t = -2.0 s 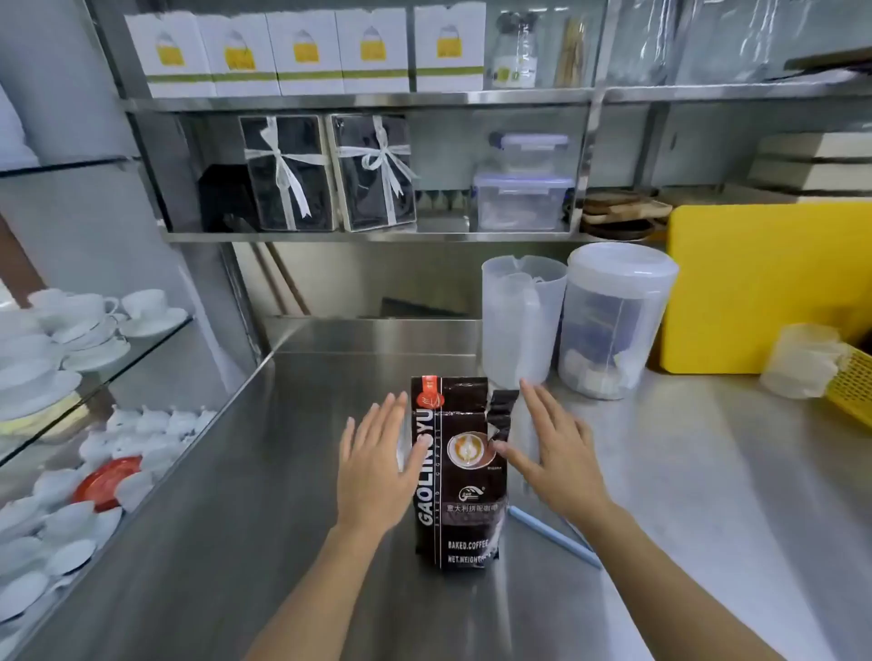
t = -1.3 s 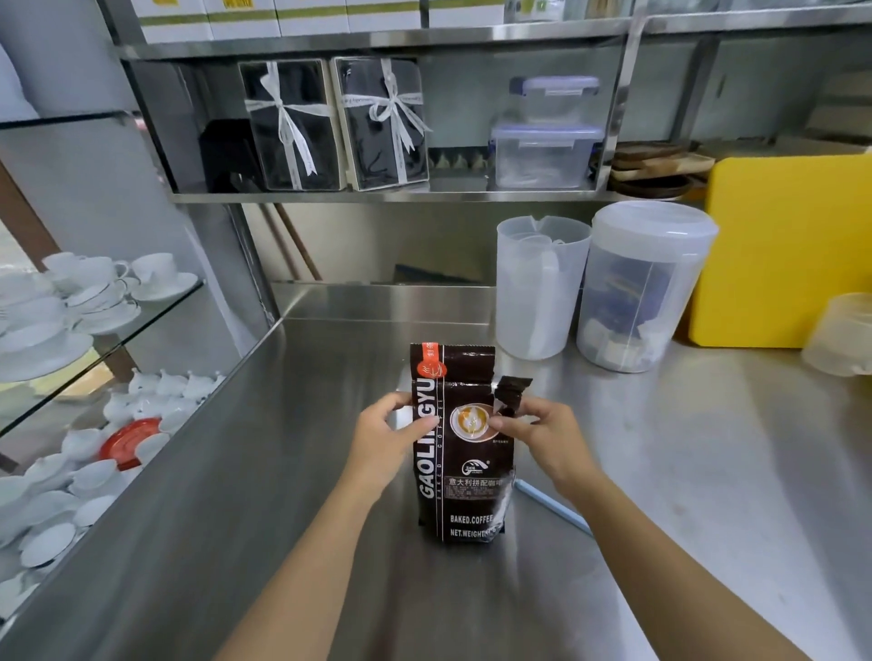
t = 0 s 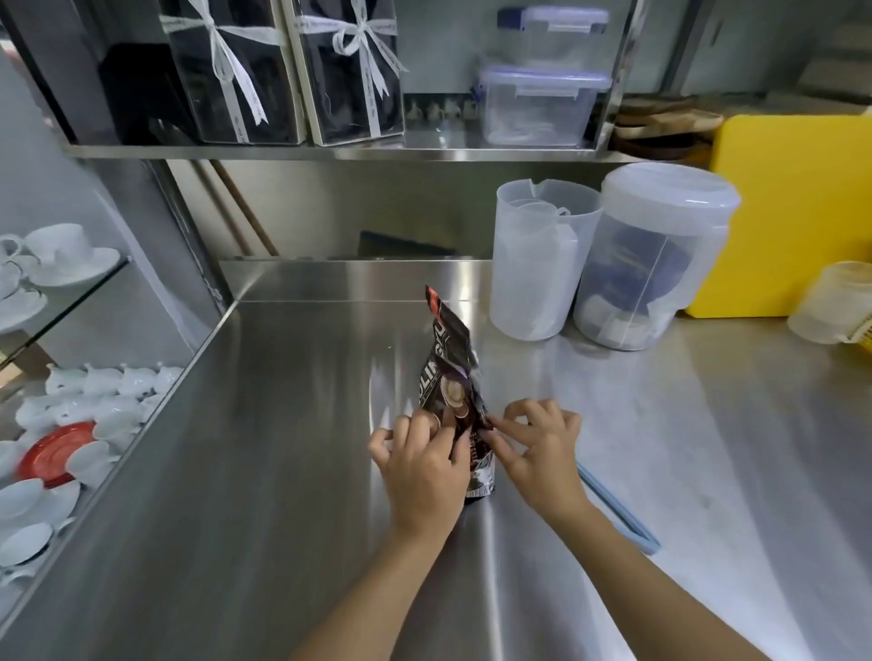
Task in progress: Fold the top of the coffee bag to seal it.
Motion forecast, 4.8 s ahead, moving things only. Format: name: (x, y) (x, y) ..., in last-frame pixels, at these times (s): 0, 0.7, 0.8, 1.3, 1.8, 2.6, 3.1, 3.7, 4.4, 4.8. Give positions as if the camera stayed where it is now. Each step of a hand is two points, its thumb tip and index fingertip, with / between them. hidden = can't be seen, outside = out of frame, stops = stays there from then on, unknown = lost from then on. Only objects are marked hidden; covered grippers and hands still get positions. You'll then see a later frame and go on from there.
dark brown coffee bag: (456, 395) (459, 392) (465, 411) (470, 409) (465, 376) (468, 400) (469, 418) stops
left hand: (453, 422)/(450, 434) (490, 426)/(486, 427) (456, 403)/(454, 387) (432, 400)/(421, 393) (422, 363)/(420, 363) (426, 348)/(424, 326) (404, 365)/(428, 365) (439, 355)/(440, 347) (437, 360)/(436, 354) (443, 362)/(442, 359)
right hand: (481, 427)/(482, 421) (493, 422)/(488, 425) (504, 423)/(501, 422) (511, 394)/(504, 385) (505, 365)/(522, 375) (503, 357)/(509, 365) (522, 363)/(505, 349) (526, 347)/(514, 346) (501, 356)/(498, 340) (496, 351)/(494, 341)

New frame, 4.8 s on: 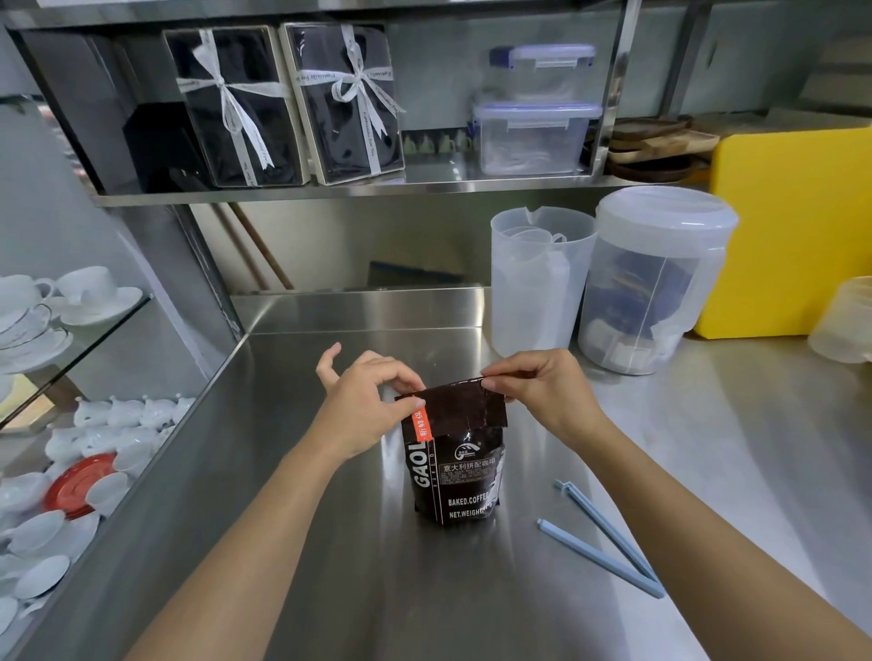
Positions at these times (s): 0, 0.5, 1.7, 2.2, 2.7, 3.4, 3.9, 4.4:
left hand: (428, 395)/(425, 393) (501, 391)/(487, 382) (505, 413)/(488, 384) (423, 398)/(410, 390) (418, 403)/(406, 394) (425, 418)/(412, 407) (484, 404)/(468, 384) (492, 394)/(491, 383)
right hand: (481, 383)/(478, 373) (479, 391)/(478, 383) (484, 392)/(488, 396) stops

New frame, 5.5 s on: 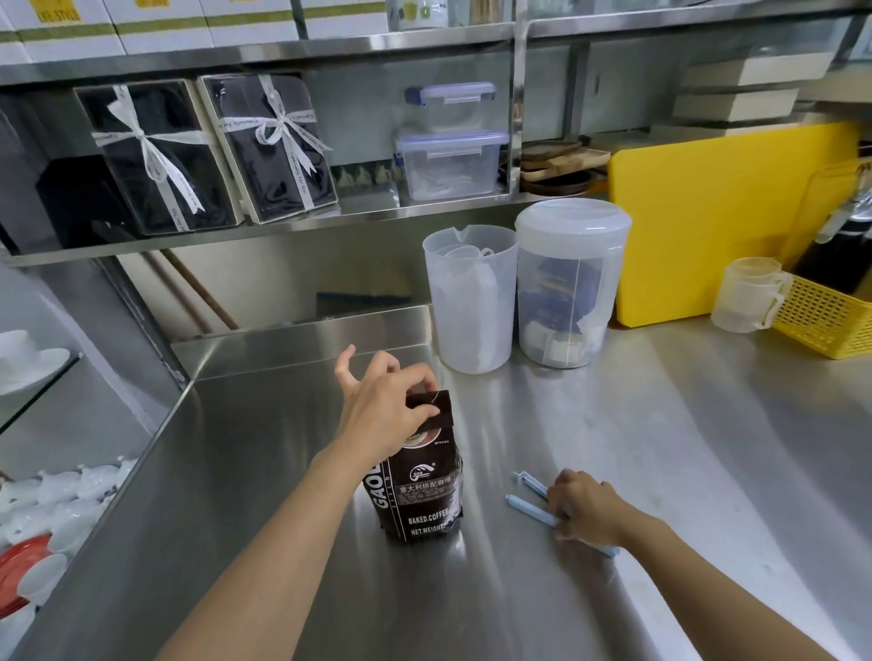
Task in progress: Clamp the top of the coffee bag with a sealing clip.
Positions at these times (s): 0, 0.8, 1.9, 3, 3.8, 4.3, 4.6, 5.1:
dark brown coffee bag: (417, 470) (417, 471) (425, 466) (420, 455) stops
light blue sealing clip: (556, 515) (496, 410) (461, 403) (492, 402) (445, 383) (439, 390) (429, 394) (411, 395)
left hand: (440, 398)/(432, 385) (443, 399)/(433, 389) (438, 396)/(428, 397) (429, 381)/(420, 383) (431, 380)/(418, 384) (437, 381)/(425, 384) (438, 380)/(426, 387) (387, 409)/(379, 398)
right hand: (556, 538)/(557, 522) (506, 425)/(501, 415) (463, 417)/(454, 396) (433, 377)/(424, 377) (439, 395)/(430, 390) (426, 417)/(427, 400) stops

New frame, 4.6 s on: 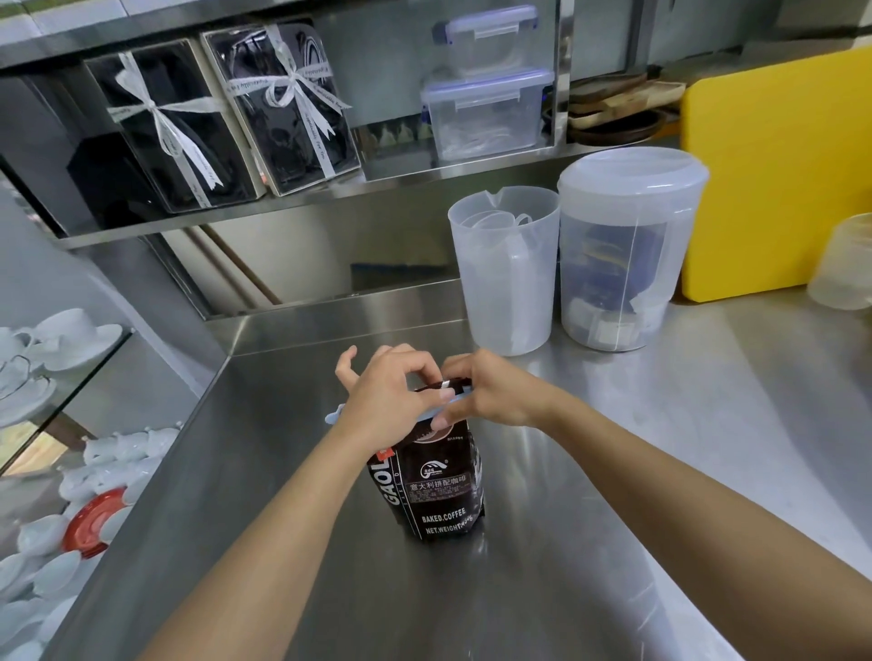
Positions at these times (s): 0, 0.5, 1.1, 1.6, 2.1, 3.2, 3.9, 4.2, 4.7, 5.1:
light blue sealing clip: (425, 412) (409, 413) (409, 416) (409, 414) (419, 417) (423, 416) (414, 418) (413, 420) (415, 417) (394, 422)
left hand: (451, 379)/(436, 388) (391, 413)/(381, 402) (385, 411)/(370, 411) (374, 409)/(366, 380) (367, 419)/(366, 417) (361, 420)/(361, 418) (352, 428)/(358, 419) (356, 425)/(357, 426) (363, 416)/(361, 424) (362, 419)/(365, 411)
right hand: (430, 426)/(438, 407) (430, 419)/(436, 406) (438, 391)/(438, 396) (443, 389)/(444, 392) (454, 390)/(458, 392) (464, 392)/(448, 376) (454, 401)/(449, 398) (459, 409)/(443, 395) (446, 426)/(435, 390) (400, 417)/(405, 401)

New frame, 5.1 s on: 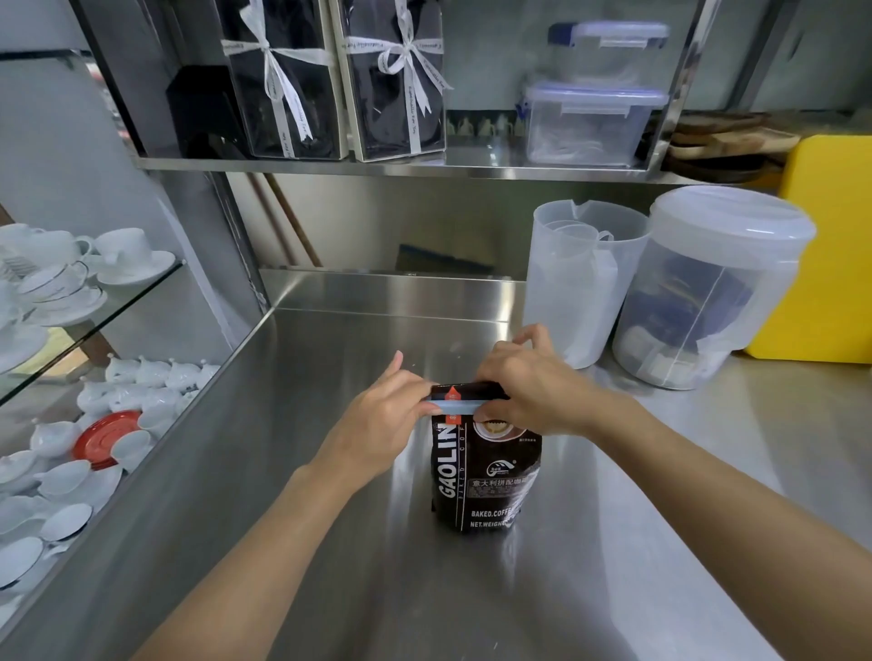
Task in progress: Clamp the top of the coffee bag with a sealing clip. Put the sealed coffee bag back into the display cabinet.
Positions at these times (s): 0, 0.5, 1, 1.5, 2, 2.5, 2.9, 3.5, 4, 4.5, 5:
dark brown coffee bag: (484, 461) (484, 468) (489, 479) (480, 487) (450, 491) (465, 499) (490, 495) (490, 456) (485, 426) (488, 425) (255, 464)
light blue sealing clip: (463, 406) (462, 414) (462, 435) (461, 444) (444, 466) (462, 481) (482, 465) (486, 409) (481, 368) (480, 367) (197, 354)
left hand: (435, 396)/(434, 389) (442, 412)/(429, 403) (435, 428)/(432, 420) (437, 433)/(409, 445) (407, 445)/(390, 467) (398, 471)/(409, 466) (461, 477)/(449, 456) (451, 412)/(431, 402) (471, 469)/(456, 412) (482, 481)/(450, 415) (294, 556)/(168, 478)
right hand: (471, 403)/(476, 388) (479, 409)/(477, 390) (462, 430)/(493, 423) (490, 464)/(501, 458) (485, 486)/(488, 490) (471, 531)/(478, 449) (505, 476)/(529, 469) (535, 425)/(534, 404) (507, 478)/(525, 415) (482, 490)/(519, 416) (293, 596)/(334, 432)

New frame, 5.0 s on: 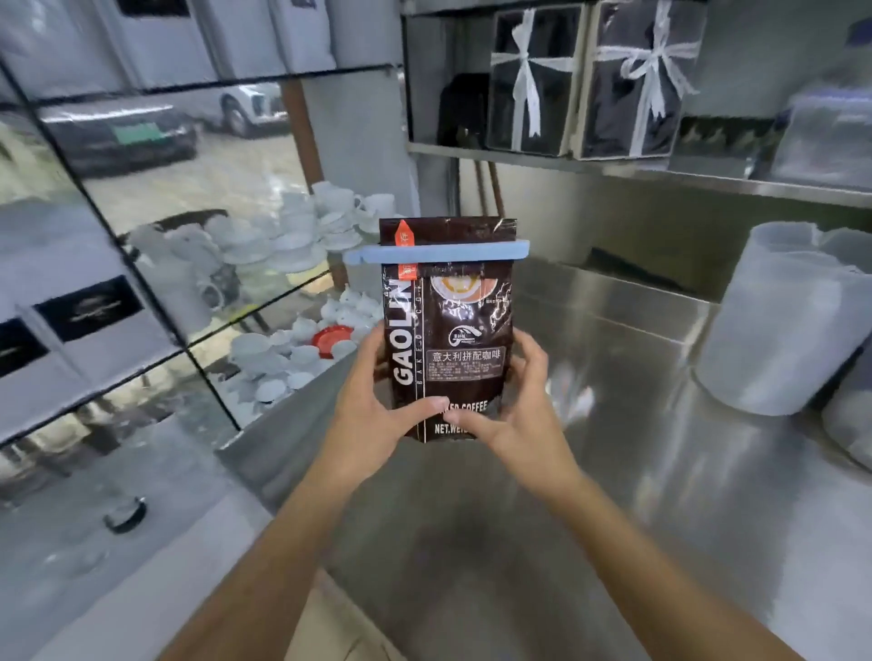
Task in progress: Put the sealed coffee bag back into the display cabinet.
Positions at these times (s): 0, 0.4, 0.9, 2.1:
dark brown coffee bag: (447, 330) outside hidden hidden
light blue sealing clip: (439, 252) outside hidden hidden
left hand: (448, 400)/(405, 316) outside unknown
right hand: (442, 419)/(499, 327) outside unknown

